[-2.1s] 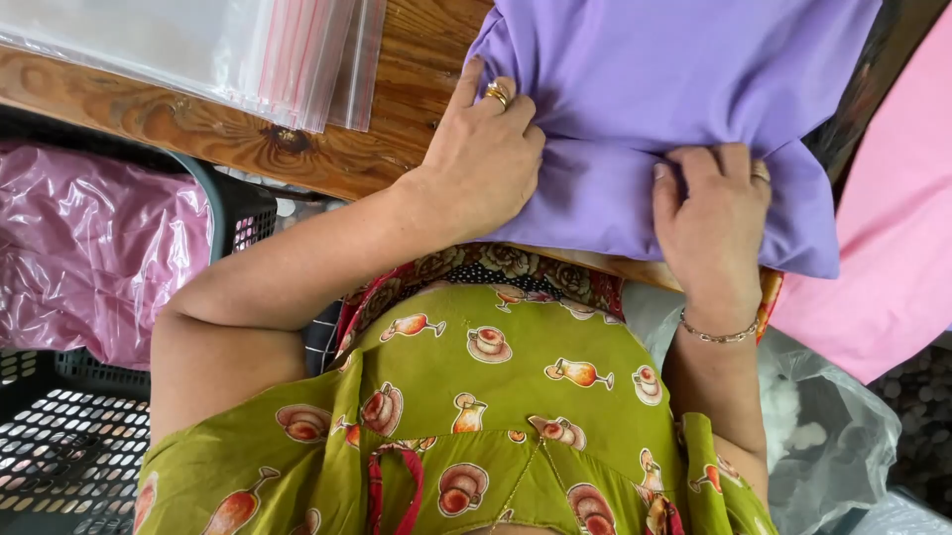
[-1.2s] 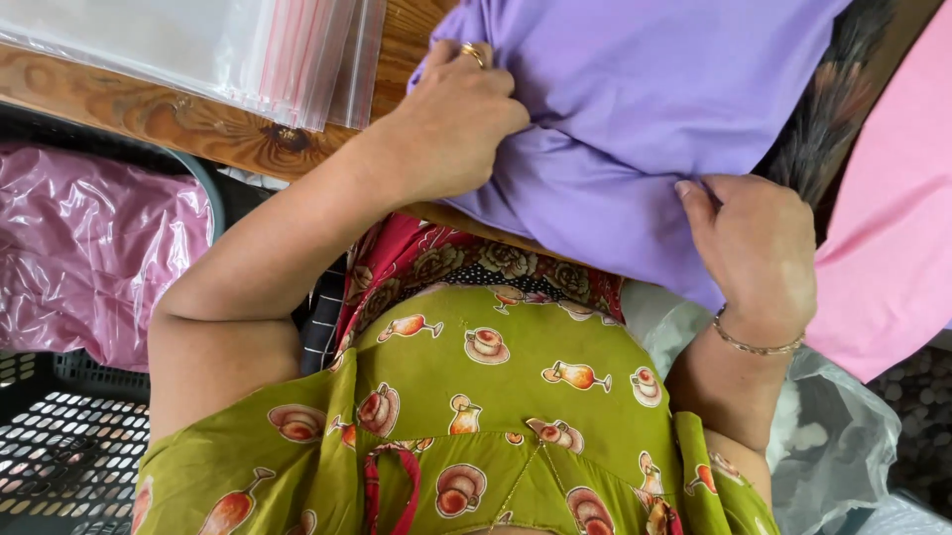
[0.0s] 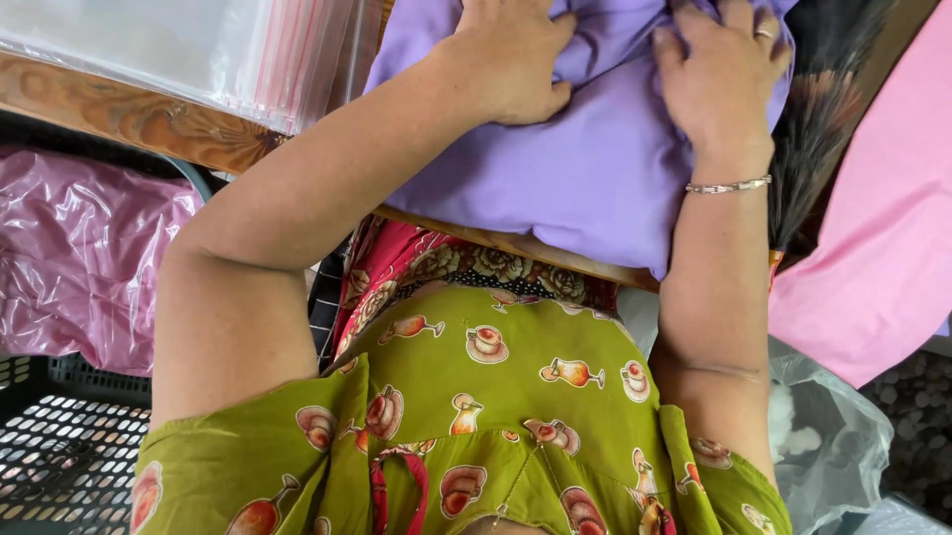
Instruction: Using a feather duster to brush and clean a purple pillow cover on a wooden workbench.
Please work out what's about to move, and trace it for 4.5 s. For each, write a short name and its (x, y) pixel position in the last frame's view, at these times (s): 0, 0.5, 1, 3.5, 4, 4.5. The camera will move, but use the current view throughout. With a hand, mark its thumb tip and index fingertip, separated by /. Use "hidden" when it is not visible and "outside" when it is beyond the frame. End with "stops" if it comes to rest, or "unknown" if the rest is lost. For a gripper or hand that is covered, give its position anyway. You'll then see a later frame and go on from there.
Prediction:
purple pillow: (595, 97) (577, 74) (578, 77) (574, 63) (569, 79) (572, 73)
right hand: (655, 44)/(678, 21) outside outside outside (572, 85)/(567, 27) (575, 177)/(585, 151)

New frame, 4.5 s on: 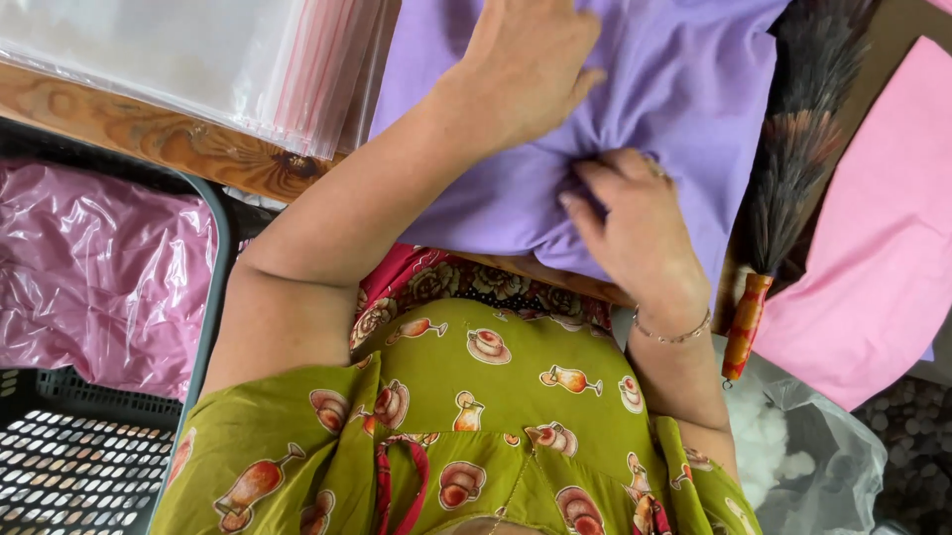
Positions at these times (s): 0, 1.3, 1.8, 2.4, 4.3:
purple pillow: (577, 97) (608, 112) (612, 115) (590, 117) hidden
right hand: (578, 194)/(587, 170) (637, 219)/(642, 189) (594, 213)/(590, 175) (685, 212)/(722, 181) (792, 235)/(809, 187)

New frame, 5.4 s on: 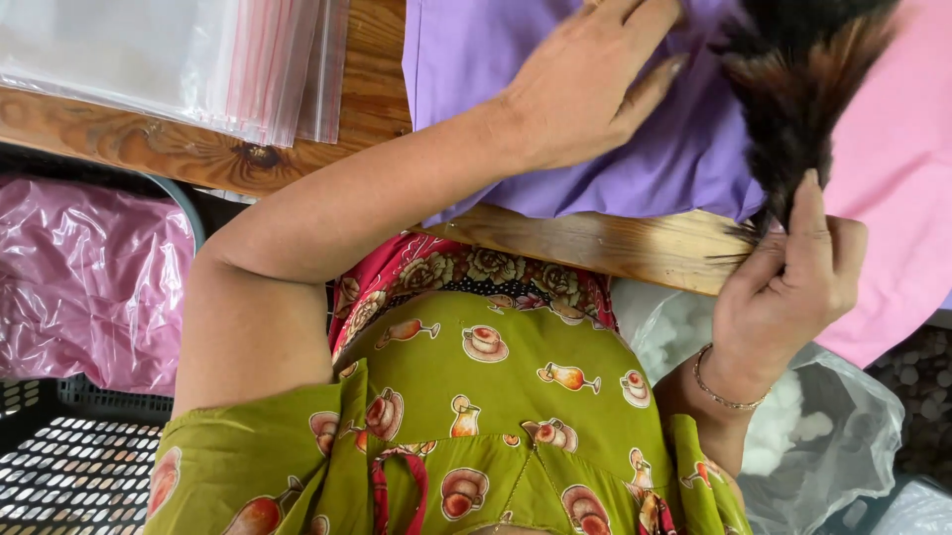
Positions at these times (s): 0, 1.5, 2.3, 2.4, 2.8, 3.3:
purple pillow: (595, 59) (565, 68) (616, 107) (583, 83) (570, 79) (565, 84)
feather duster: (796, 134) (775, 121) (698, 123) (805, 129) (740, 126) (830, 129)
left hand: (672, 65)/(665, 37) (550, 112)/(584, 87) (521, 146)/(544, 168) (487, 102)/(496, 114) (596, 155)/(605, 58) (575, 174)/(597, 165)
right hand: (789, 241)/(808, 174) (787, 203)/(788, 148) (761, 203)/(746, 154) (815, 204)/(817, 149) (776, 209)/(770, 156) (831, 216)/(844, 163)

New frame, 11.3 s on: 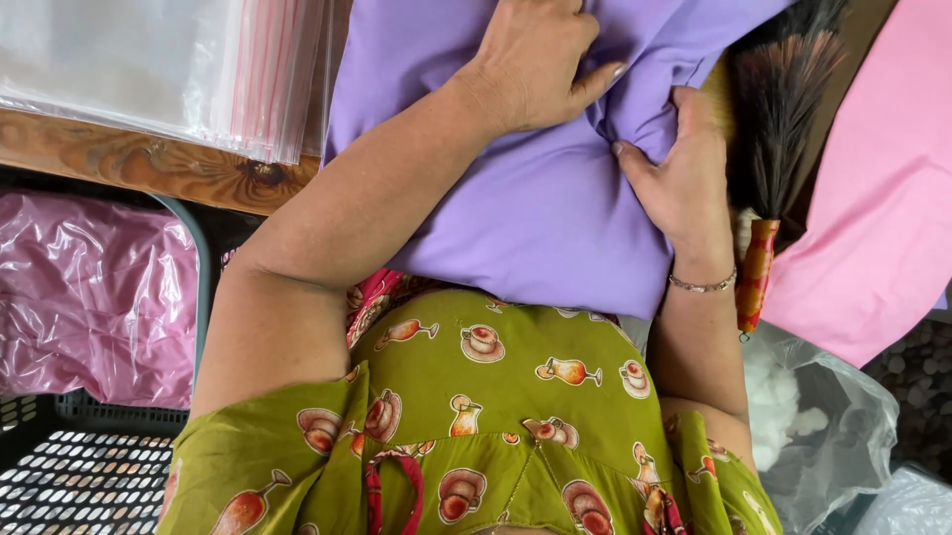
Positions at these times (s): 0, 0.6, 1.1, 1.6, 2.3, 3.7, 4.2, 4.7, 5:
feather duster: (773, 141) (773, 141) (773, 141) (773, 141) (773, 141) (776, 123) (688, 125) (666, 124) (797, 123)
left hand: (620, 73)/(572, 58) (609, 123)/(636, 21) (618, 116)/(628, 6) (626, 114)/(632, 2) (619, 126)/(630, 6) unknown
right hand: (628, 140)/(676, 92) (660, 116)/(685, 105) (696, 110)/(718, 71) (713, 111)/(750, 55) (696, 125)/(696, 85) (768, 211)/(772, 151) (716, 212)/(704, 157) (718, 191)/(713, 147) (799, 186)/(813, 148)

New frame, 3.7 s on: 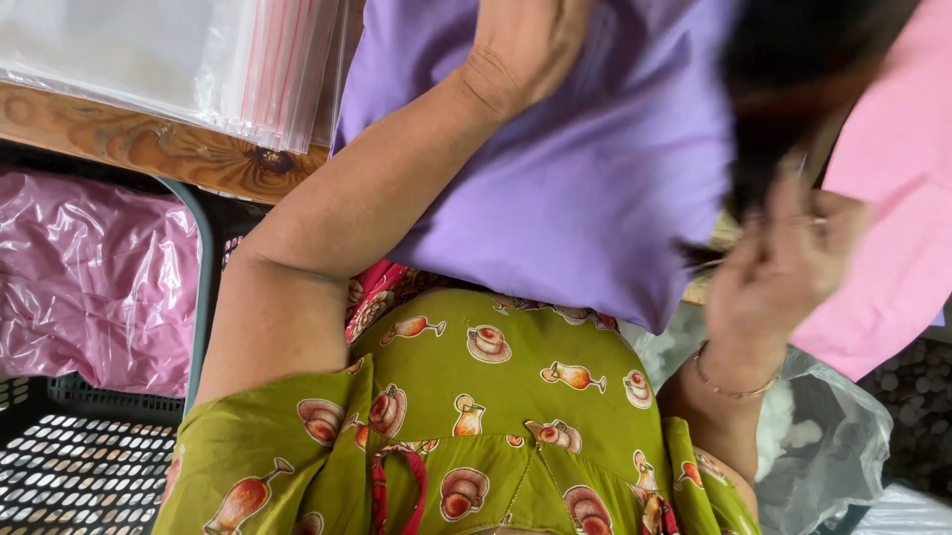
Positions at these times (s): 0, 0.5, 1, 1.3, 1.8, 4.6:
purple pillow: hidden hidden (559, 125) (551, 128) (604, 129) (579, 143)
feather duster: (781, 134) (692, 132) (671, 130) (801, 134) (891, 172) (639, 151)
right hand: (769, 220)/(775, 161) (717, 219)/(708, 164) (720, 199)/(716, 155) (800, 197)/(816, 159) (865, 234)/(896, 199) (689, 225)/(675, 177)

